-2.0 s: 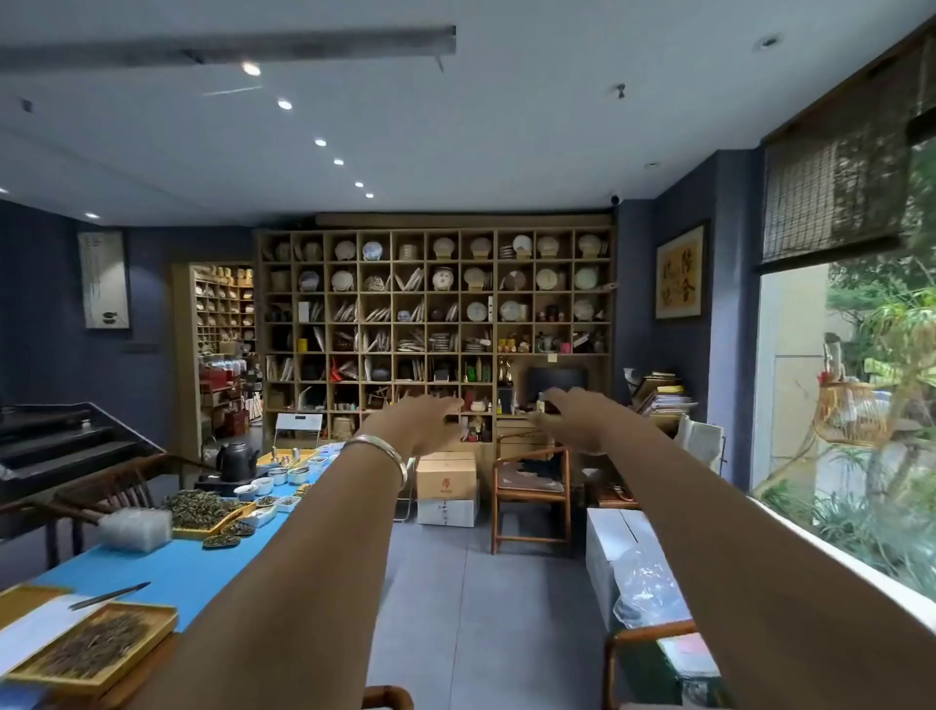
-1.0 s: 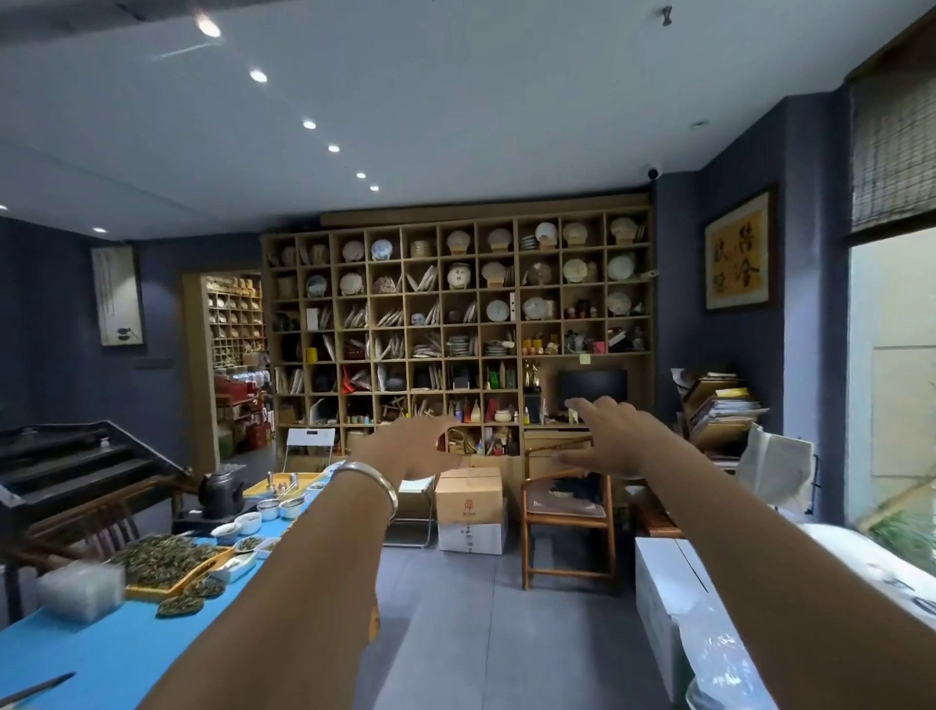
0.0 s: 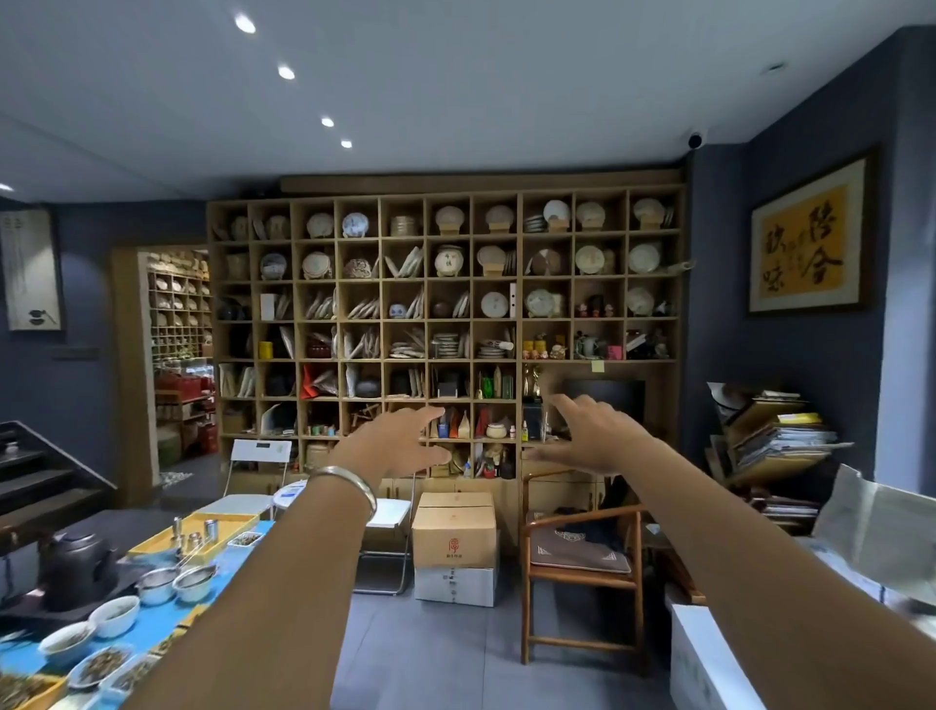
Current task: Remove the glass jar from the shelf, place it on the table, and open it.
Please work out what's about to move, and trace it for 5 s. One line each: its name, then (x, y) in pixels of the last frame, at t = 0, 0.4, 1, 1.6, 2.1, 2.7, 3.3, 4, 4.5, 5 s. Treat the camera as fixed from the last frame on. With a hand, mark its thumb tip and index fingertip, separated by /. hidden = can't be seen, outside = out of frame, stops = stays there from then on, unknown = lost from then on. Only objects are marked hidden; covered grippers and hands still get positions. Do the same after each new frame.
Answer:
left hand: (447, 452)/(441, 404) (449, 413)/(447, 383) (448, 370)/(444, 351) (429, 365)/(427, 350) (430, 362)/(430, 350) (435, 352)/(432, 343) (431, 345)/(429, 340) (438, 339)/(435, 331) (439, 340)/(436, 335) (444, 341)/(440, 336)
right hand: (522, 454)/(548, 394) (493, 420)/(511, 384) (473, 374)/(482, 350) (453, 363)/(462, 345) (452, 361)/(459, 346) (453, 353)/(460, 342) (443, 350)/(448, 342) (435, 351)/(443, 347) stops

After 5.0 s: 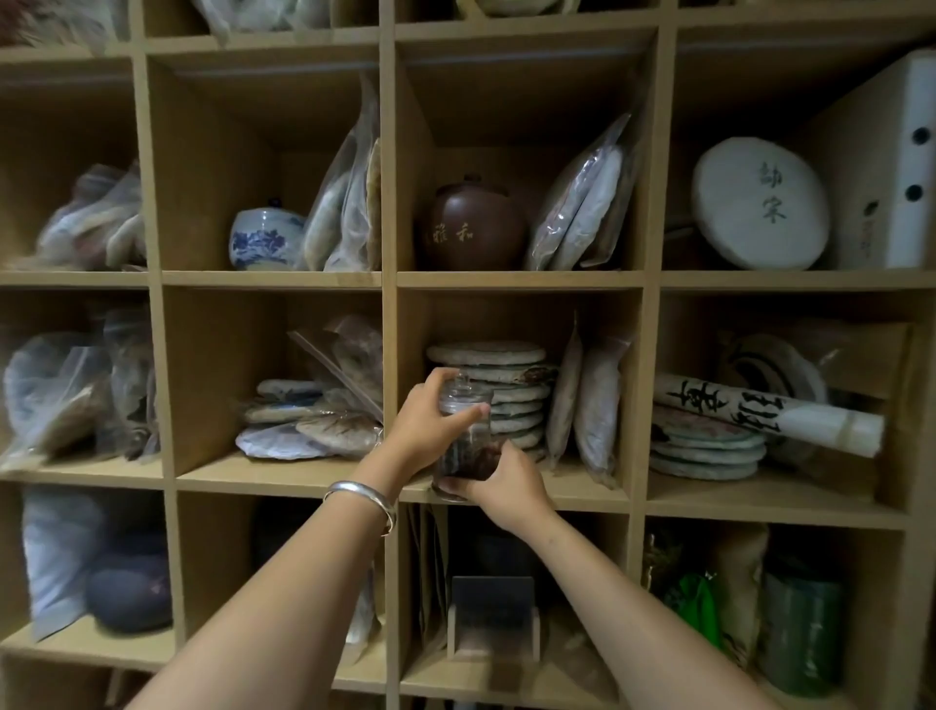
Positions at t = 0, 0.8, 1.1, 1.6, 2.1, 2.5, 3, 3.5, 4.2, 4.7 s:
clear glass jar: (465, 445) outside hidden hidden hidden hidden hidden hidden hidden hidden
round glass jar lid: (465, 391) outside hidden hidden hidden hidden hidden hidden hidden hidden
left hand: (489, 405)/(463, 370) (37, 552)/outside unknown
right hand: (436, 480)/(477, 446) outside/(5, 644) unknown

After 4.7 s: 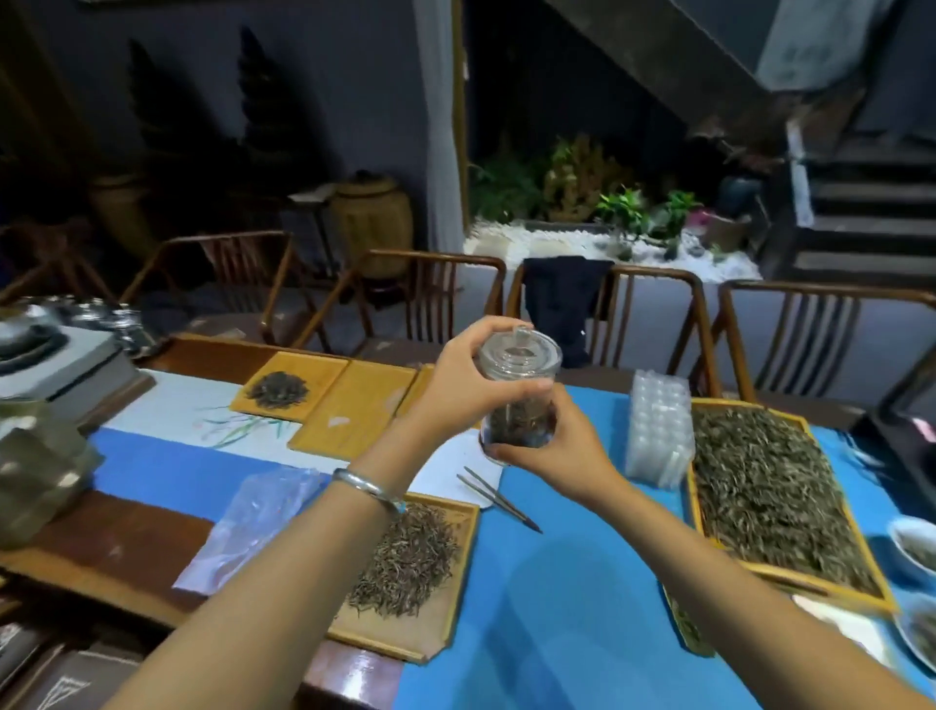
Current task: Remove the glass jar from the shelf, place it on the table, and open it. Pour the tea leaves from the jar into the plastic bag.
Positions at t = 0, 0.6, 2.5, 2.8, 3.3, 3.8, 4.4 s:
clear glass jar: (518, 410) (553, 556) (531, 571) (540, 570) stops
round glass jar lid: (519, 354) (573, 549) (566, 555) (605, 567) (617, 621) (610, 623) (625, 621)
left hand: (540, 387)/(523, 335) (566, 574)/(558, 512) (548, 586)/(548, 545) (560, 603)/(546, 543) (560, 602)/(546, 543) (560, 599)/(547, 543) (557, 610)/(544, 537)
right hand: (487, 446)/(518, 387) (523, 595)/(545, 553) (518, 540)/(538, 525) (587, 535)/(572, 533) (626, 589)/(595, 592) (626, 591)/(608, 586) (527, 608)/(544, 549)

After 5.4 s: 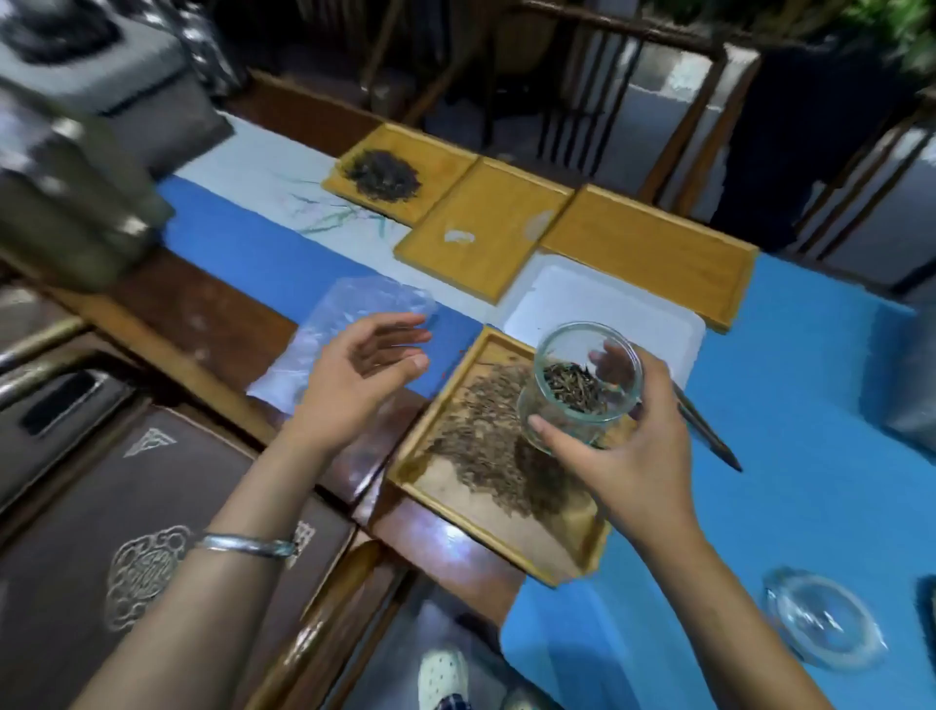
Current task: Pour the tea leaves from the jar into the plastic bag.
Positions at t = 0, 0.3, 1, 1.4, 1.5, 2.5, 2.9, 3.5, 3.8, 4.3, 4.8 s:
clear glass jar: (579, 388) (425, 351) (424, 322) (471, 312) (512, 322) outside outside outside outside outside outside
clear plastic bag: (339, 334) (339, 334) (391, 339) (393, 327) (418, 330) outside outside (904, 518) outside outside (911, 605)
left hand: (425, 368)/(421, 328) (298, 349)/(285, 321) (383, 344)/(363, 307) (375, 314)/(371, 285) (403, 315)/(401, 283) outside/(904, 391) outside (810, 428)/(850, 458) (856, 451)/(867, 491) (872, 481)/(884, 521) (868, 479)/(851, 514)
right hand: (533, 423)/(592, 348) (388, 388)/(436, 315) (390, 347)/(438, 290) (433, 339)/(491, 278) (473, 348)/(532, 283) outside outside outside outside outside outside

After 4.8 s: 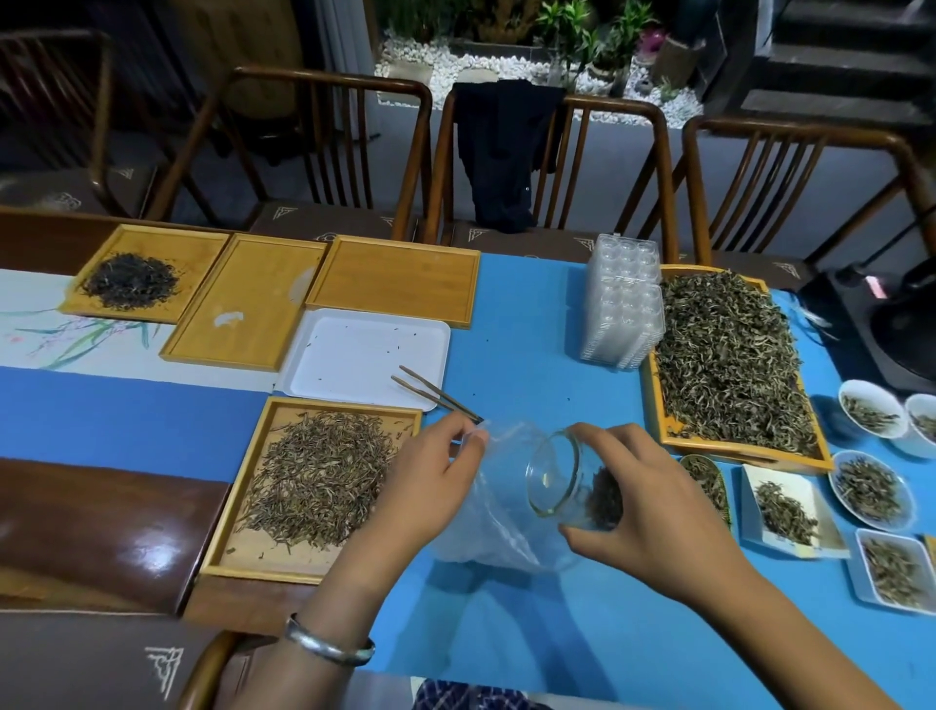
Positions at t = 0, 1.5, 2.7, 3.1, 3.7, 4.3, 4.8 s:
clear glass jar: (579, 483) (557, 477) (539, 484) (566, 484) (555, 568) (528, 545) (524, 550)
clear plastic bag: (500, 501) (520, 527) (489, 508) (469, 501) (442, 491) (445, 487) (442, 460)
left hand: (479, 430)/(472, 457) (495, 441)/(501, 470) (464, 437)/(466, 467) (423, 442)/(429, 468) (384, 440)/(398, 459) (391, 436)/(409, 452) (377, 409)/(401, 427)
right hand: (568, 536)/(564, 432) (621, 481)/(553, 446) (542, 530)/(519, 440) (540, 531)/(561, 436) (541, 608)/(563, 527) (514, 588)/(539, 496) (450, 533)/(453, 442)

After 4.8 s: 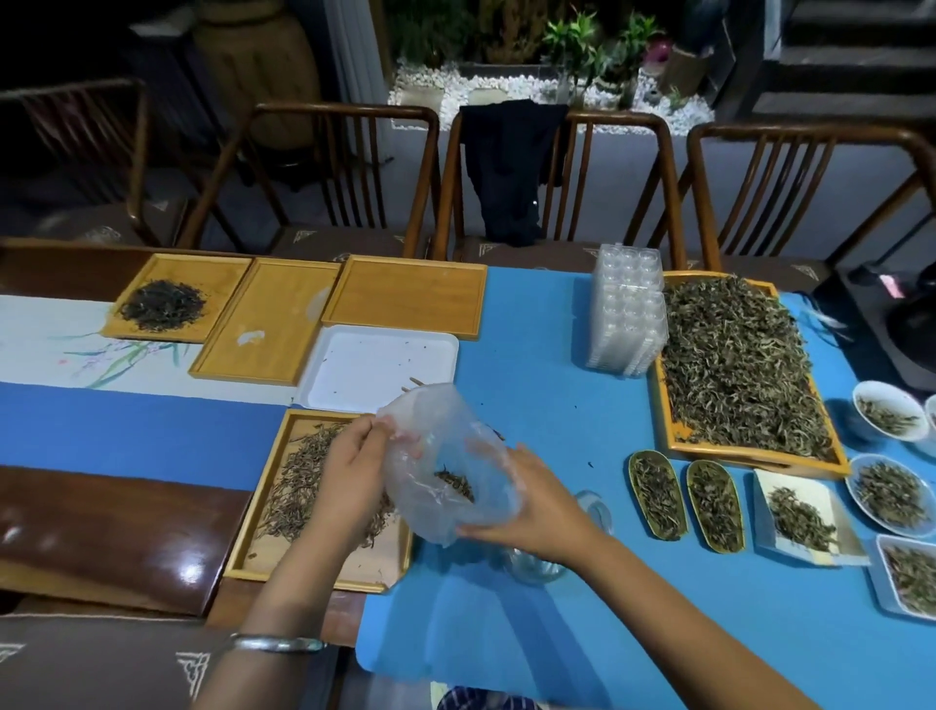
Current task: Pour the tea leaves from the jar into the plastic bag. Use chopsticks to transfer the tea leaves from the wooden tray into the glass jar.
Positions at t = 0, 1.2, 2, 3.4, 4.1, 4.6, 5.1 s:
clear plastic bag: (446, 466) (127, 447) (218, 457) (208, 450) stops
square wooden tray of brown tea leaves: (304, 501) (304, 501) (304, 501) (304, 501) (320, 487) (353, 440) (461, 426)
wooden chopstick tongs: (414, 385) (414, 385) (414, 385) (441, 405) (412, 464) (479, 419) (604, 396)
left hand: (384, 418)/(407, 434) (97, 479)/(108, 471) (184, 479)/(170, 471) (264, 474)/(269, 458) (268, 487)/(271, 464) (291, 420)/(300, 402) (376, 409)/(389, 418)
right hand: (452, 534)/(456, 448) (136, 462)/(149, 469) (213, 464)/(231, 475) (446, 424)/(453, 425) (417, 485)/(426, 487) (474, 440)/(485, 451) (596, 403)/(597, 421)

